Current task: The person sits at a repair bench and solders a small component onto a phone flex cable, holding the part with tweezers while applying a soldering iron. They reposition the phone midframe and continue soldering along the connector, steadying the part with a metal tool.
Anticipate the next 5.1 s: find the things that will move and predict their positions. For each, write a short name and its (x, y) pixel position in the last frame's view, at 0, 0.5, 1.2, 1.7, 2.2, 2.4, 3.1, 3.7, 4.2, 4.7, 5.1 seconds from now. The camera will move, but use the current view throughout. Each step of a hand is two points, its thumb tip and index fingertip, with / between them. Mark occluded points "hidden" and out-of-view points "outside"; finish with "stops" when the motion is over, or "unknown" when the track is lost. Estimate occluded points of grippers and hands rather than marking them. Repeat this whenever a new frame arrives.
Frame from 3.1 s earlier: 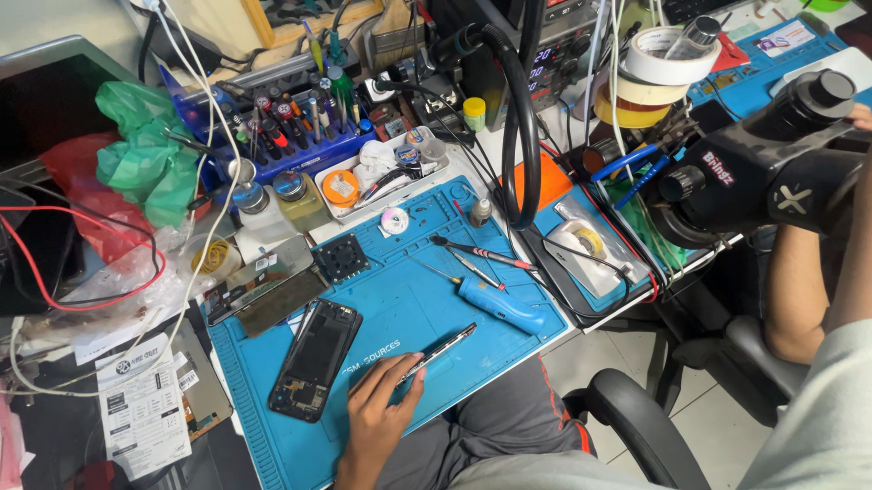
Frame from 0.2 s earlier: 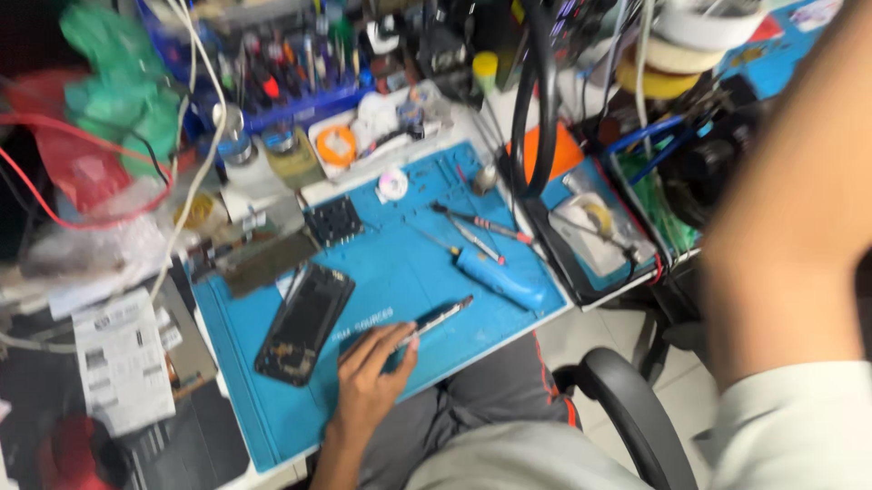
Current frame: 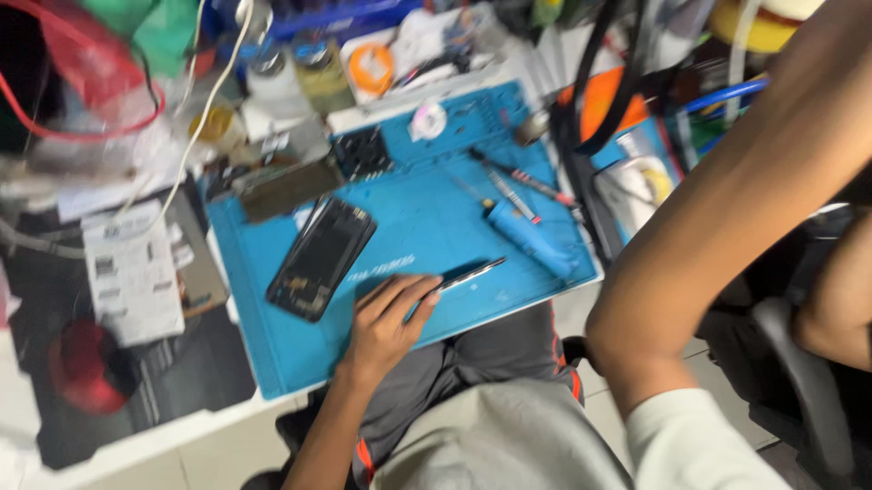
small clear plastic component strip: hidden (422, 263) (420, 271) (424, 263) (431, 267) (430, 272) (474, 304) (471, 300) (473, 301) (463, 292) (430, 265)
left hand: (435, 292)/(433, 281) (449, 293)/(434, 278) (455, 290)/(431, 275) (435, 277)/(427, 284) (437, 282)/(425, 275) (439, 285)/(422, 274) (430, 276)/(420, 270) (427, 275)/(419, 269) (425, 275)/(420, 269) (425, 277)/(419, 271) (434, 281)/(421, 270)

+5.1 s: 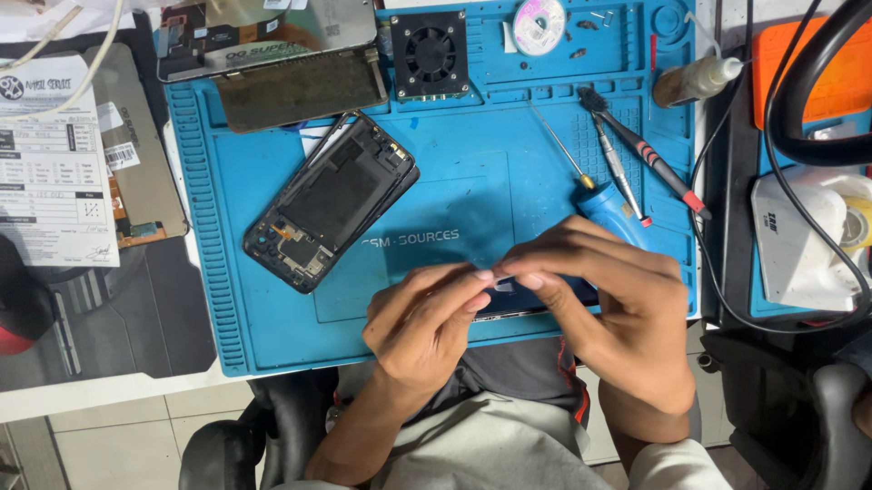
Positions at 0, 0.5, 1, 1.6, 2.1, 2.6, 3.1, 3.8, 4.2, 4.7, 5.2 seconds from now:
phone with dark screen and exposed board: (518, 297) (511, 298) (506, 297) (505, 295) (504, 294) (507, 293) (500, 294) (496, 297) (493, 286) stops
small clear plastic component strip: (500, 278) (485, 275) (488, 271) (496, 186) (524, 154) stops
left hand: (488, 285)/(476, 268) (476, 271)/(469, 262) (473, 271)/(460, 251) (464, 263)/(446, 236) (470, 263)/(456, 240) (469, 260)/(456, 240) (487, 270)/(465, 252) (473, 267)/(463, 260) (461, 263)/(453, 255) (528, 351)/(518, 330) (526, 347)/(519, 331)
right hand: (527, 279)/(522, 266) (495, 295)/(505, 266) (514, 276)/(519, 256) (523, 209)/(525, 199) (544, 195)/(529, 176) (541, 236)/(509, 220) (523, 293)/(496, 265) (512, 311)/(492, 260) (516, 311)/(517, 272) (518, 296)/(517, 264) (515, 296)/(517, 264)

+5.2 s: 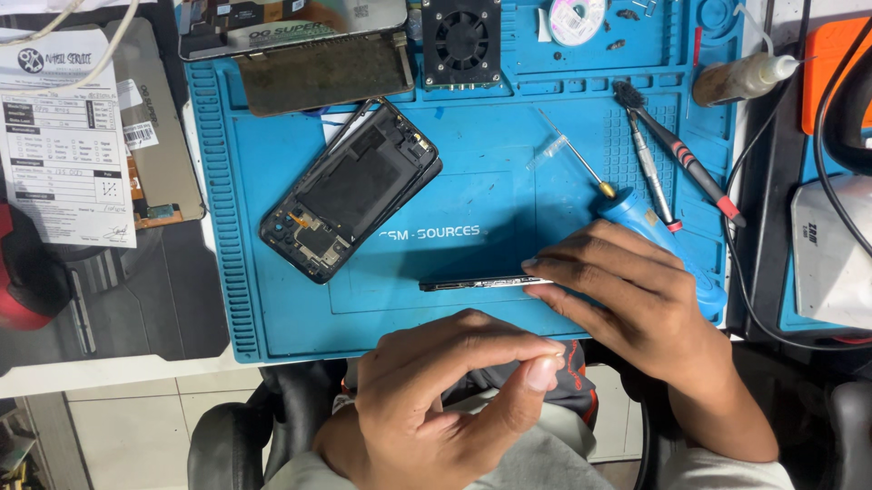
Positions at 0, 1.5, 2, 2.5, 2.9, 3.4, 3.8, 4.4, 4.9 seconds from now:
left hand: (550, 354)/(543, 337) (500, 262)/(505, 253) (502, 288)/(501, 246) (507, 299)/(503, 253) (507, 301)/(504, 259) (508, 304)/(504, 260) (513, 301)/(505, 273) (510, 298)/(506, 287) (506, 303)/(500, 295)
right hand: (535, 298)/(540, 265) (521, 269)/(531, 258) (528, 298)/(525, 275) (536, 301)/(528, 283) (531, 298)/(534, 284) (526, 301)/(536, 286) (530, 294)/(552, 279) (525, 299)/(547, 287) (521, 303)/(545, 295)

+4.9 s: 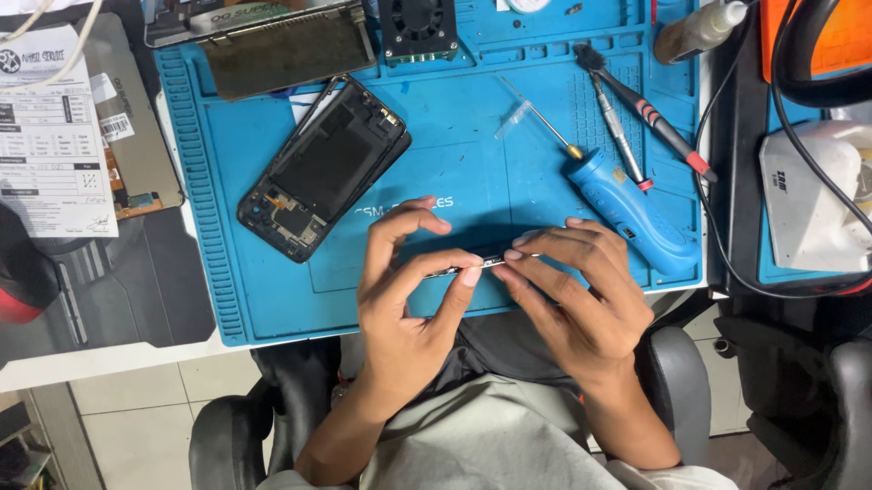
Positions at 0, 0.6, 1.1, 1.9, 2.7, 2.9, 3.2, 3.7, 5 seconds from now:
left hand: (481, 270)/(474, 261) (475, 271)/(478, 255) (478, 269)/(476, 258) (477, 266)/(476, 257) (472, 281)/(482, 266) (479, 280)/(484, 269) (476, 280)/(484, 272) (478, 283)/(486, 271) (469, 283)/(483, 277)
right hand: (497, 270)/(518, 258) (496, 272)/(517, 261) (486, 277)/(510, 258) (494, 271)/(507, 257) (497, 270)/(509, 248) (495, 273)/(509, 249) (500, 273)/(507, 247) (504, 267)/(507, 246) (512, 280)/(514, 258)

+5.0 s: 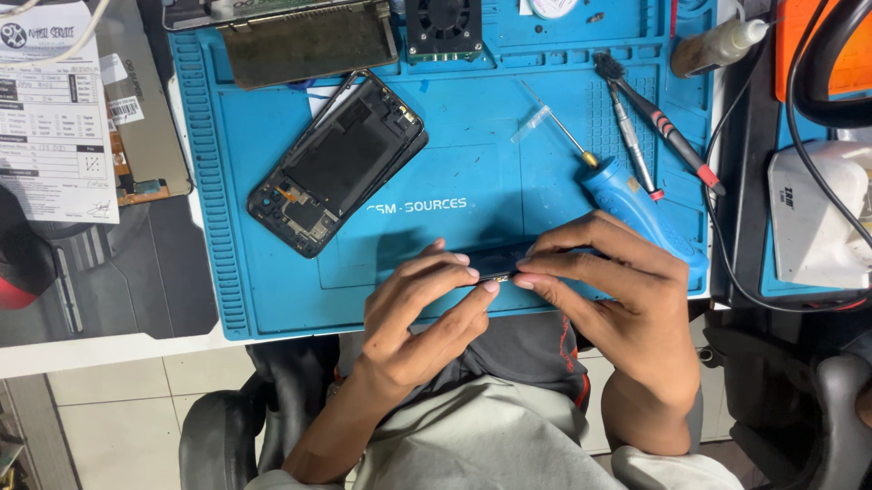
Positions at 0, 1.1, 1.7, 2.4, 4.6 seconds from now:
left hand: (478, 285)/(495, 280) (473, 293)/(486, 278) (475, 289)/(486, 278) (476, 287)/(490, 277) (475, 258)/(476, 257)

